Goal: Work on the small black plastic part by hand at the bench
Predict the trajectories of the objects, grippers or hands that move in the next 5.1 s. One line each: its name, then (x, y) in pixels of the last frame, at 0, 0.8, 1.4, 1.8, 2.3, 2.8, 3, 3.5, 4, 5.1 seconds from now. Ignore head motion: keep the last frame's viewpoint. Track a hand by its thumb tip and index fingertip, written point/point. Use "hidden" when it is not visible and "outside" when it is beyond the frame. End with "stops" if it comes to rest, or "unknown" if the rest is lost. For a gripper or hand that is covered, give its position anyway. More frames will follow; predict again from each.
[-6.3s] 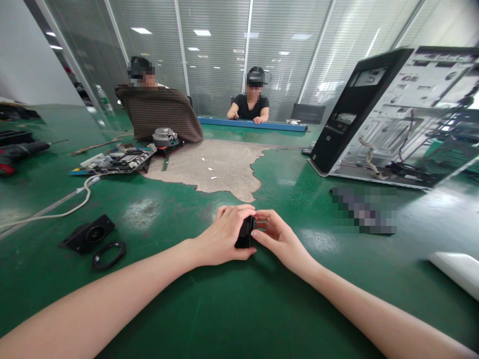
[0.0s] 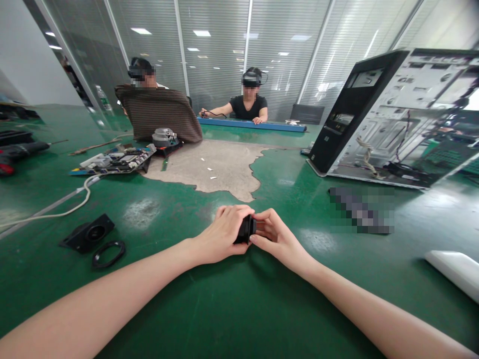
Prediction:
left hand: (247, 241)/(257, 215) (248, 240)/(257, 214) (248, 241)/(257, 214) (247, 241)/(256, 214) (247, 243)/(256, 207) (235, 236)/(259, 201) (237, 236)/(255, 202) (254, 249)/(253, 200) (249, 242)/(253, 214) (246, 242)/(251, 212)

